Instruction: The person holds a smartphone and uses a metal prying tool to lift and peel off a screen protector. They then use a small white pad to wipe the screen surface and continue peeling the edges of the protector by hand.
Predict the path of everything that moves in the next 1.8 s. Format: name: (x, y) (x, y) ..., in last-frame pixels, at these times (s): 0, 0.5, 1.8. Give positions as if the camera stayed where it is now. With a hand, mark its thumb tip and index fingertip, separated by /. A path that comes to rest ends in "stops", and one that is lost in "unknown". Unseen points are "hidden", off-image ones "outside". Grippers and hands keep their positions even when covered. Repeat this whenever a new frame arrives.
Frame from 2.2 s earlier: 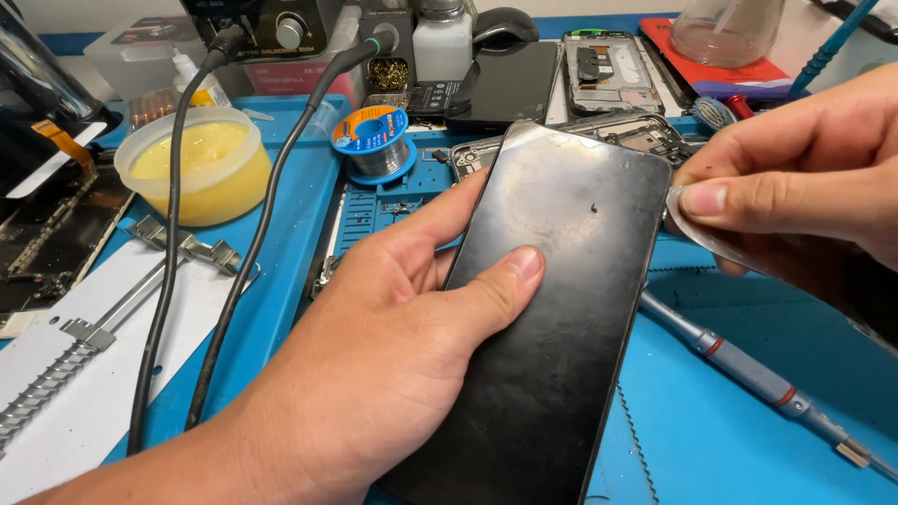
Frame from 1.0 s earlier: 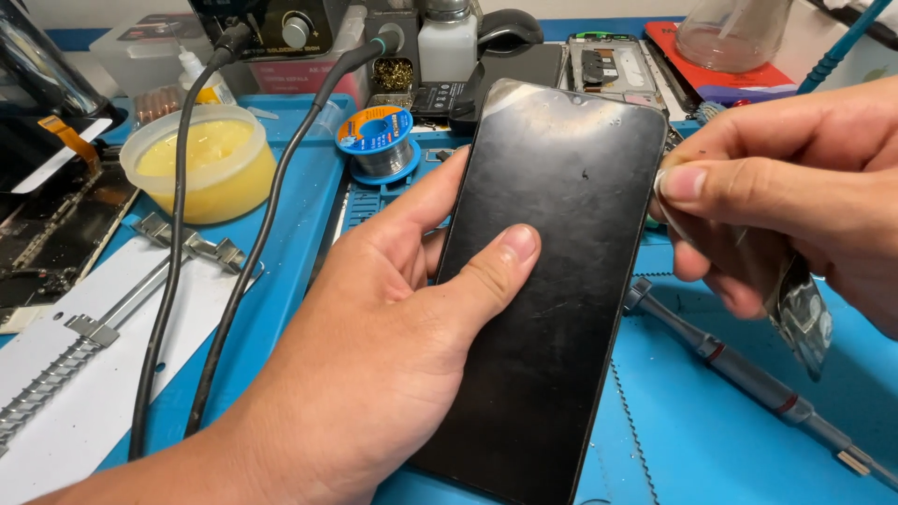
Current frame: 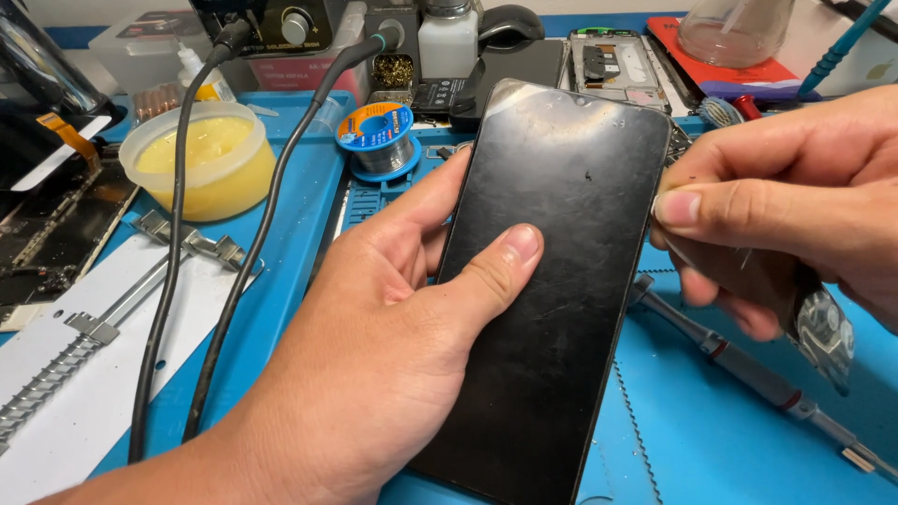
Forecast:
black smartphone: (540, 292) (534, 293) (526, 266)
flat metal prying tool: (755, 281) (743, 292) (735, 324)
left hand: (536, 233)/(543, 137) (528, 234)/(537, 142) (517, 206)/(509, 119)
right hand: (654, 205)/(658, 254) (643, 219)/(656, 271) (626, 249)/(641, 304)

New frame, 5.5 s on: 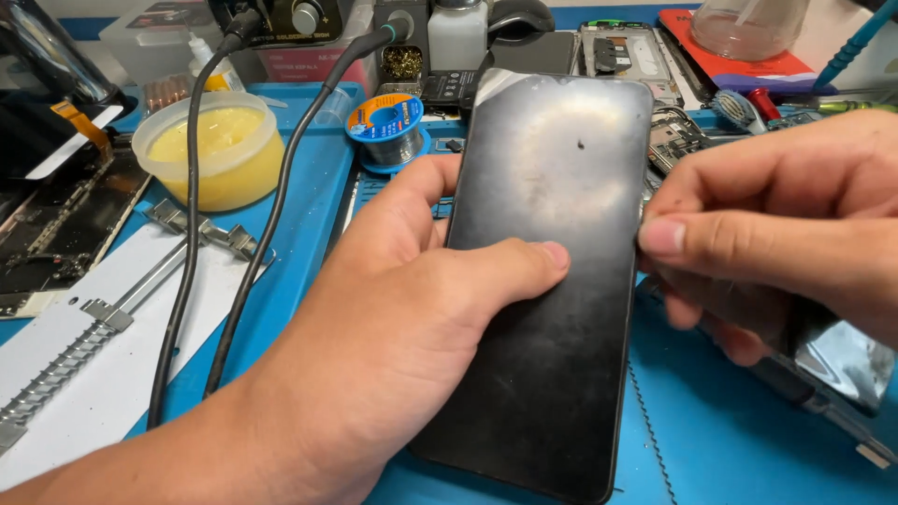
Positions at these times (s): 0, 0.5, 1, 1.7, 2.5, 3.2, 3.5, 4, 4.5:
black smartphone: (539, 281) (561, 292) (560, 283) (566, 280) (567, 272) (565, 272) (562, 279) (555, 280) (548, 278)
flat metal prying tool: hidden (806, 249) (822, 243) (828, 239) (819, 237) (826, 228) (830, 229) (830, 235) (828, 236)
left hand: (562, 250)/(539, 192) (581, 263)/(566, 203) (582, 261)/(576, 196) (585, 265)/(589, 178) (581, 259)/(600, 183) (572, 266)/(585, 184) (569, 269)/(583, 190) (654, 338)/(563, 176) (644, 331)/(550, 180)

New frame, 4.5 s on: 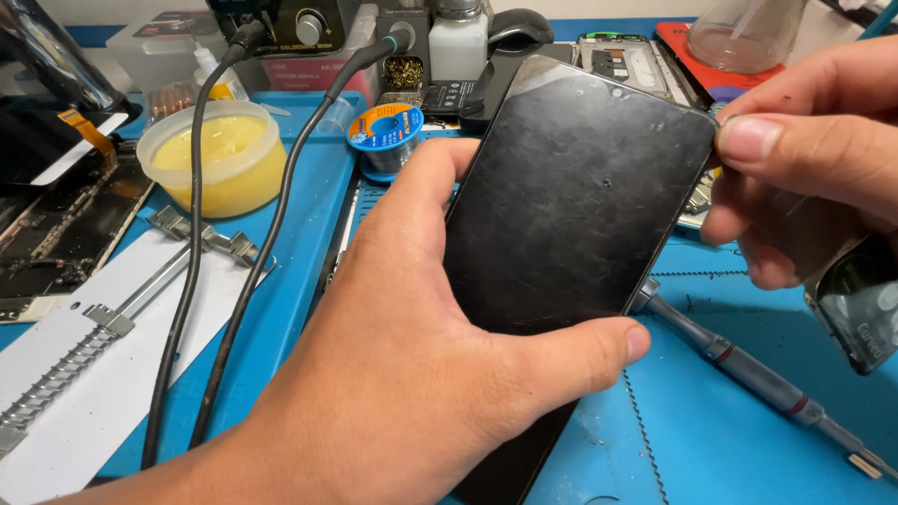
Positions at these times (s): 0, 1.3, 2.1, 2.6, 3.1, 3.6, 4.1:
black smartphone: (540, 281) (545, 287) (543, 299) (549, 304) (557, 301) (559, 288) (552, 293)
flat metal prying tool: (814, 241) (811, 230) (806, 230) (806, 248) (801, 251) (792, 258) (779, 242)
left hand: (631, 331)/(543, 186) (583, 269)/(551, 205) (601, 281)/(561, 214) (603, 287)/(569, 206) (601, 290)/(582, 220) (593, 280)/(579, 203) (559, 268)/(568, 208)
right hand: (728, 133)/(711, 148) (739, 142)/(693, 110) (720, 167)/(705, 148) (712, 183)/(693, 175) (703, 187)/(689, 181) (704, 175)/(693, 176) (733, 162)/(715, 148)

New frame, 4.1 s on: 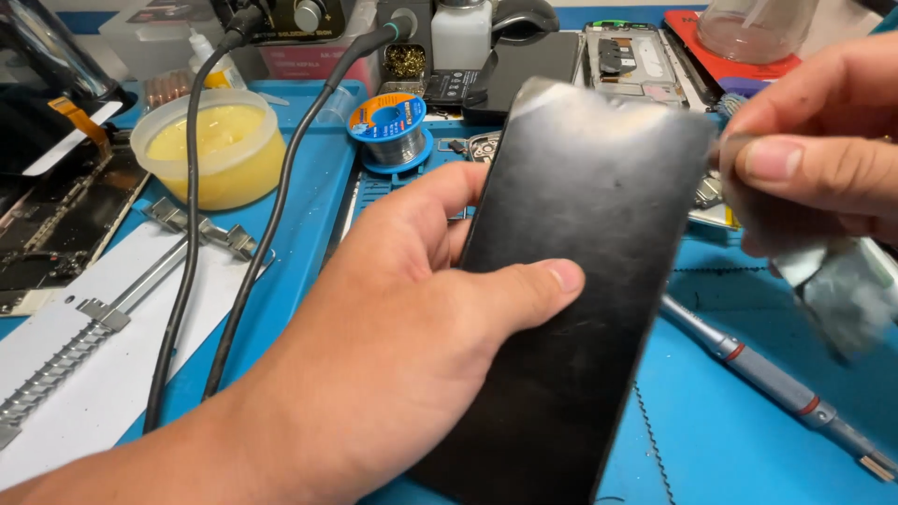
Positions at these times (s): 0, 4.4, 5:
black smartphone: (564, 295) (534, 299) (533, 298)
flat metal prying tool: (797, 241) (745, 310) (745, 310)
left hand: (572, 270)/(581, 205) (528, 273)/(542, 239) (524, 271)/(540, 241)
right hand: (751, 158)/(732, 143) (751, 85)/(728, 86) (737, 78)/(713, 80)

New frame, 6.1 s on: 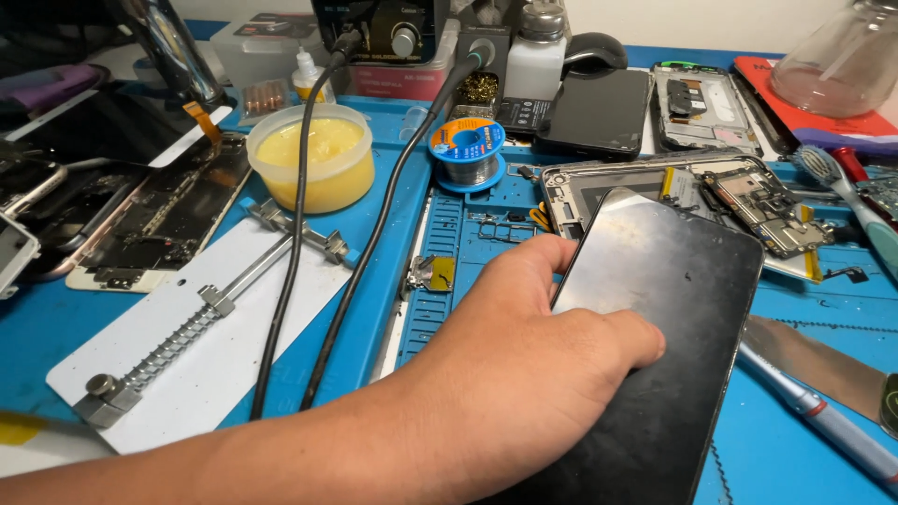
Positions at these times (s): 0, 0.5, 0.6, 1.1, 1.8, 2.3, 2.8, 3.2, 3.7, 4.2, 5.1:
black smartphone: (634, 368) (614, 380) (618, 383) (637, 366) (626, 366) (626, 368) (619, 361) (632, 367) (635, 372) (637, 368) (664, 379)
left hand: (642, 338)/(643, 299) (636, 347)/(621, 309) (640, 345)/(624, 308) (662, 336)/(645, 301) (666, 333)/(650, 297) (672, 336)/(655, 285) (850, 340)/(693, 209) outside/(755, 169) outside/(825, 147) outside/(780, 190) unknown

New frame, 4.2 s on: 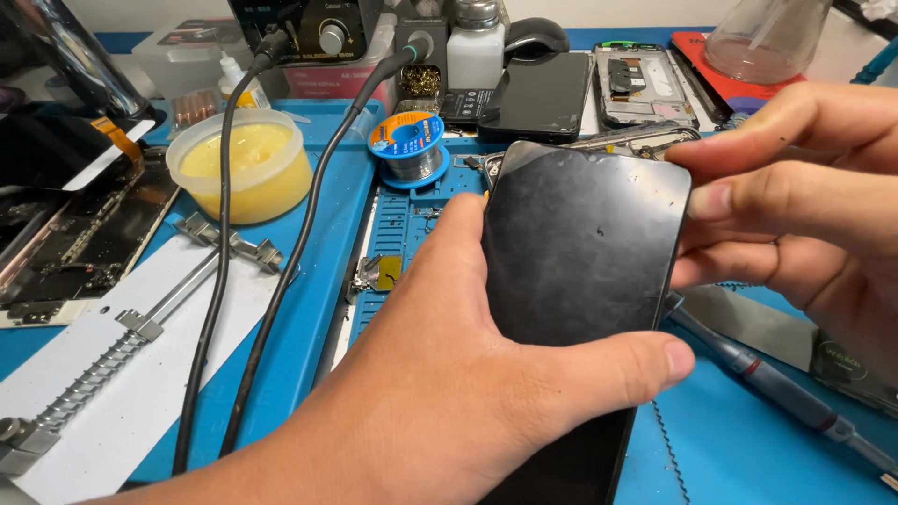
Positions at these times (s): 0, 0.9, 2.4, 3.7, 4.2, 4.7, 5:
black smartphone: (561, 334) (583, 341) (589, 385) (547, 380) (540, 376) (565, 364) (570, 338)
right hand: (724, 216)/(670, 185) (749, 199)/(676, 169) (679, 216)/(662, 206) unknown

